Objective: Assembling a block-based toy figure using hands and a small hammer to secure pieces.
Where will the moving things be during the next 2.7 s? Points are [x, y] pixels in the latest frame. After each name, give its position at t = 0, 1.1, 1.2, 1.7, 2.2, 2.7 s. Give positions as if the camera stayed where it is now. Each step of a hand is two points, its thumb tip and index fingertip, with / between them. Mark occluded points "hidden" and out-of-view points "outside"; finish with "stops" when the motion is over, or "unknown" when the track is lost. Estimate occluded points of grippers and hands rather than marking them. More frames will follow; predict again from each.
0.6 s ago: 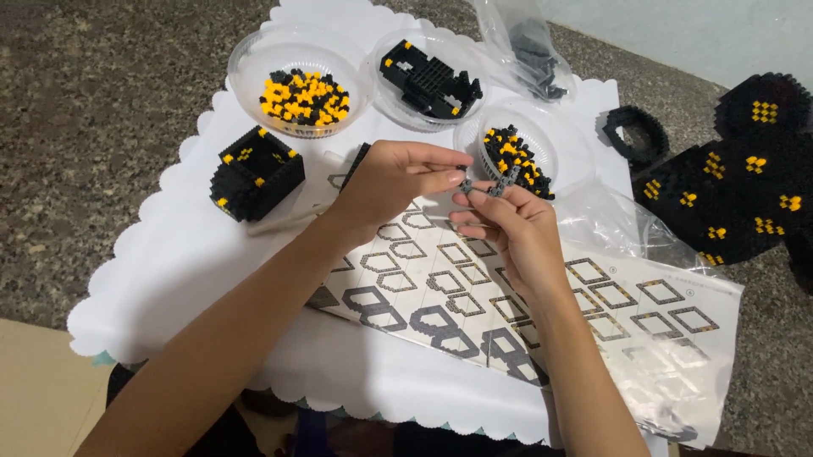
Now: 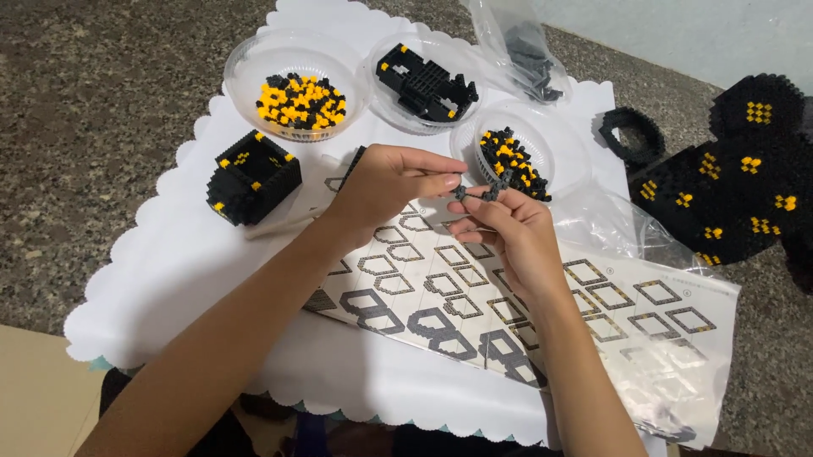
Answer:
left hand: [456, 182]/[459, 166] [457, 186]/[461, 172] [457, 185]/[462, 171] [460, 182]/[467, 162] [461, 185]/[476, 174] [440, 184]/[448, 173]
right hand: [470, 202]/[463, 197] [471, 204]/[463, 197] [470, 204]/[463, 197] [472, 206]/[464, 198] [470, 205]/[463, 202] [469, 207]/[481, 163]

